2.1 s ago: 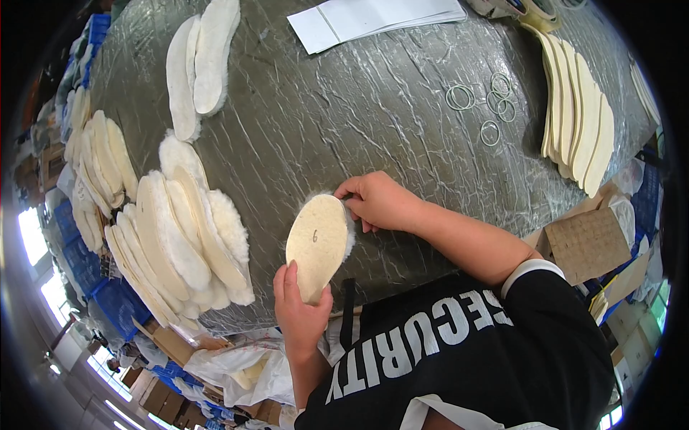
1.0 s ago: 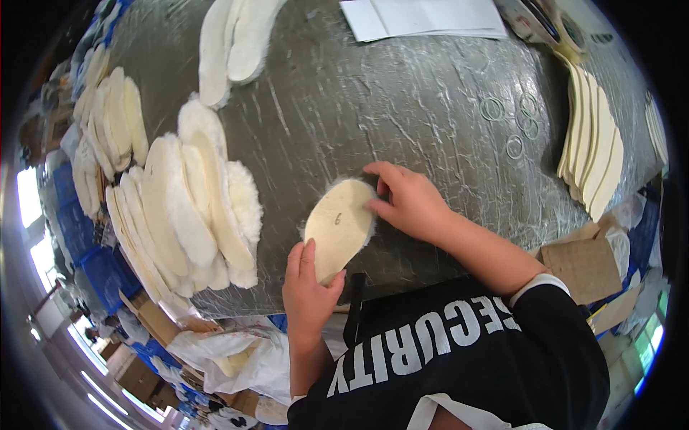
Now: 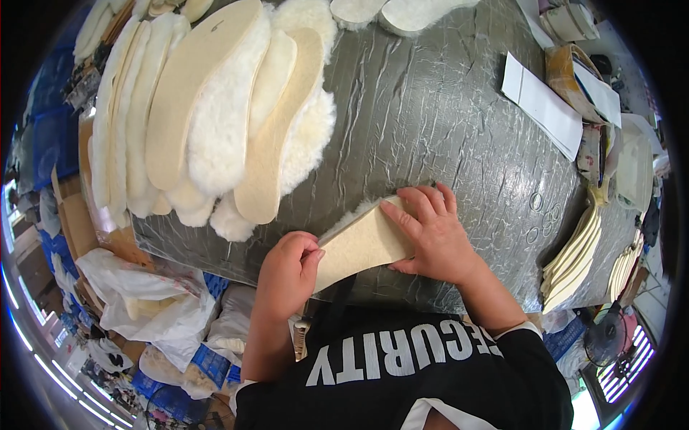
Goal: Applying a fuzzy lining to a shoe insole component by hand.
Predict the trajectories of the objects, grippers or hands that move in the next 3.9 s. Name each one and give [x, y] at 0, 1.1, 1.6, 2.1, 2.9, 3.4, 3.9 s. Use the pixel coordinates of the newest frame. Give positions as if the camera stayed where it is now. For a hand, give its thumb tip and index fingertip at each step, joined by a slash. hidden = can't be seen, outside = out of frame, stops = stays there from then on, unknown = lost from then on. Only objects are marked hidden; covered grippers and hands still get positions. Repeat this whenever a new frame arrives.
beige insole with white fuzzy lining: [364, 241] [417, 240] [397, 244] [408, 246] [416, 249] [417, 250] [431, 267]
left hand: [315, 253]/[311, 249] [329, 254]/[325, 240] [335, 239]/[336, 238] [362, 253]/[365, 253] [365, 259]/[363, 256] [368, 258]/[366, 253] [404, 270]/[391, 253]
right hand: [399, 264]/[385, 205] [357, 260]/[350, 231] [369, 255]/[369, 245] [391, 232]/[389, 225] [395, 233]/[397, 225] [393, 230]/[398, 225] [425, 232]/[435, 230]

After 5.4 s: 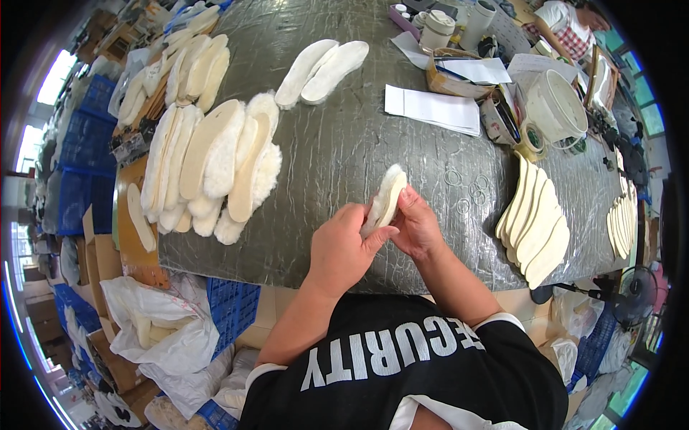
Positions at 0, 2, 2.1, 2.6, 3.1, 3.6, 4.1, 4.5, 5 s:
beige insole with white fuzzy lining: [385, 201] [388, 259] [392, 273] [396, 298] [387, 309] [386, 311] [391, 307] [396, 310] [403, 312]
left hand: [389, 229]/[363, 232] [365, 249]/[370, 242] [371, 258]/[380, 247] [367, 281]/[373, 270] [358, 297]/[364, 293] [359, 296]/[359, 291] [357, 295]/[356, 293] [384, 308]/[390, 301] [386, 316]/[390, 313]
right hand: [405, 191]/[383, 183] [385, 240]/[353, 218] [381, 253]/[350, 238] [380, 279]/[350, 266] [373, 290]/[372, 292] [375, 293]/[380, 299] [421, 327]/[383, 300] [415, 326]/[383, 304] [396, 307]/[397, 309]

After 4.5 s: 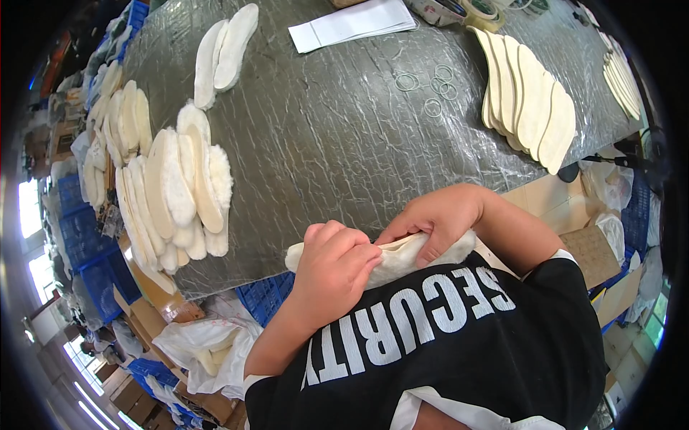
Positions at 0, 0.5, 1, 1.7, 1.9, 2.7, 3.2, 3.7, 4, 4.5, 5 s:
beige insole with white fuzzy lining: [390, 260] [400, 257] [395, 260] [389, 261] [388, 264] [389, 266] [375, 273] [382, 277] [386, 277] [372, 279] [387, 212]
left hand: [375, 262]/[375, 254] [382, 269]/[382, 266] [384, 278]/[389, 274] [369, 268]/[368, 265] [370, 270]/[368, 266] [369, 272]/[370, 266] [359, 284]/[345, 263] [365, 285]/[364, 263] [367, 286]/[366, 271] [355, 287]/[329, 262] [319, 203]/[328, 205]
right hand: [419, 270]/[377, 256] [392, 255]/[397, 255] [387, 243]/[394, 240] [428, 275]/[392, 265] [430, 268]/[392, 266] [438, 271]/[391, 262] [411, 270]/[415, 257] [416, 273]/[418, 263] [420, 274]/[420, 263] [433, 267]/[430, 264] [386, 185]/[388, 199]

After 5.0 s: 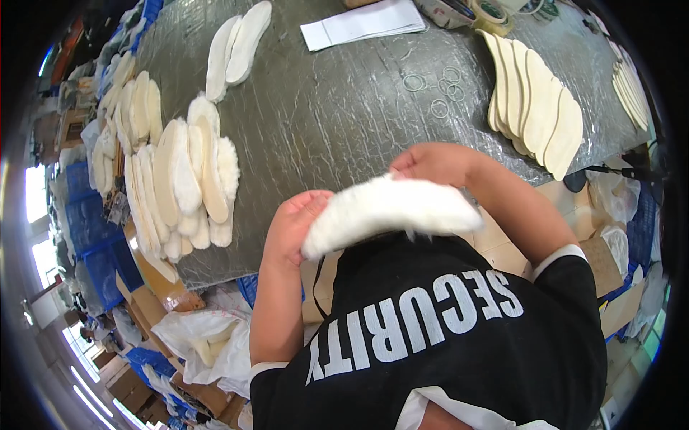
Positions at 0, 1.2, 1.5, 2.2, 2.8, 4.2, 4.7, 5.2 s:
beige insole with white fuzzy lining: [390, 209] [380, 189] [381, 181] [172, 178] stops
white fuzzy lining piece: [247, 42] [247, 42] [247, 42] [247, 42] [297, 125] [294, 178] [297, 181] [297, 188]
beige insole board marked 6: hidden hidden hidden hidden hidden [588, 88] [374, 224] [343, 209]
left hand: [323, 196]/[332, 198] [381, 211]/[360, 170] [380, 205]/[361, 171] [240, 106]/[236, 101] [289, 191]/[286, 190] [272, 244]/[272, 238] [288, 241]/[289, 242] [301, 271]/[296, 270]
right hand: [388, 181]/[390, 195] [379, 181]/[372, 147] [398, 166]/[395, 137] [410, 181]/[409, 171] [464, 187]/[467, 181] [622, 132]/[613, 122] [331, 150]/[310, 164] [340, 155]/[325, 167]

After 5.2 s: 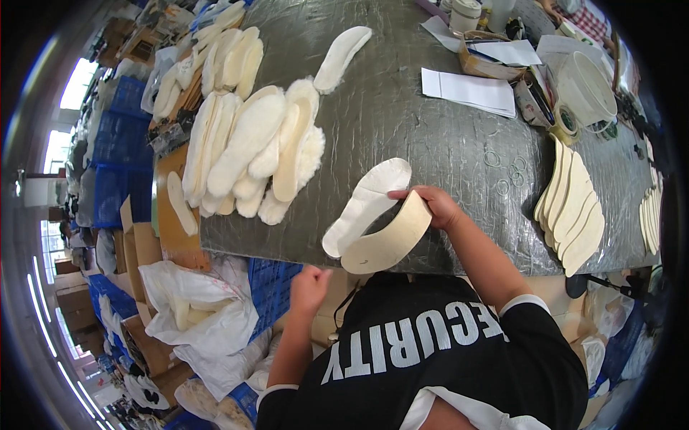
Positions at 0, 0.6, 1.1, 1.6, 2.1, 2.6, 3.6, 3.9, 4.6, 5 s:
white fuzzy lining piece: [366, 204] [387, 203] [402, 222] [403, 208] [401, 209] [431, 199] [431, 199] [431, 199] [431, 199] [432, 188]
beige insole board marked 6: [392, 239] [386, 245] [320, 318] [347, 290] [322, 280] [374, 231] [392, 199] [376, 194] [387, 226] [396, 212]
left hand: [326, 278]/[320, 276] [370, 266]/[378, 270] [289, 312]/[290, 290] [318, 301]/[359, 269] [271, 302]/[340, 267] [375, 270]/[357, 220] [384, 235]/[378, 179] [351, 166]/[384, 187] [360, 264]/[353, 223] [375, 243]/[373, 214]
right hand: [409, 192]/[391, 196] [419, 199]/[410, 200] [418, 202]/[414, 193] [425, 210]/[427, 201] [416, 214]/[423, 206] [450, 207]/[450, 195] [444, 208]/[439, 196] [449, 206]/[443, 198] [434, 220]/[428, 223] [446, 212]/[435, 198]

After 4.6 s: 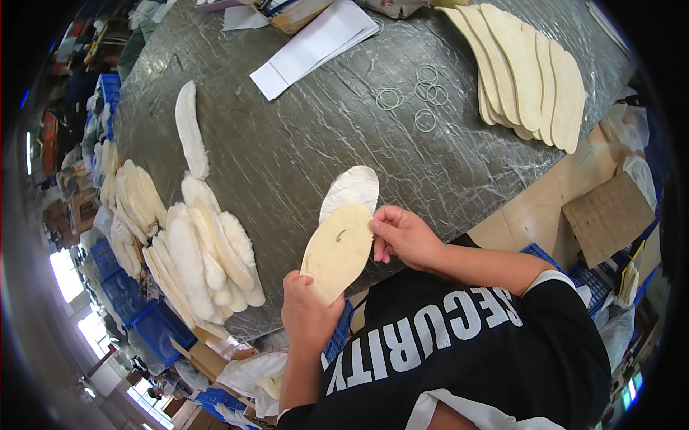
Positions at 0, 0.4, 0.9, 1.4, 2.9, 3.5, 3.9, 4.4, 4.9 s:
white fuzzy lining piece: [350, 196] [357, 176] [369, 212] [370, 215] hidden [320, 235] [317, 236] [307, 258] [300, 261]
beige insole board marked 6: [334, 258] [339, 228] [339, 221] [341, 218] [345, 222] [348, 243] [343, 240] [340, 232] [331, 235]
left hand: [339, 298]/[305, 276] [341, 269]/[317, 252] [340, 259]/[317, 243] [342, 256]/[318, 241] [356, 256]/[330, 235] [320, 273]/[316, 271] [319, 267]/[314, 268] [317, 272]/[323, 269] [318, 272]/[318, 272]
right hand: [372, 220]/[370, 224] [389, 187]/[371, 178] [386, 188]/[369, 177] [386, 188]/[369, 177] [367, 239]/[320, 207] [387, 243]/[343, 213] [370, 259]/[329, 229] [351, 277]/[311, 266] [351, 273]/[305, 256]

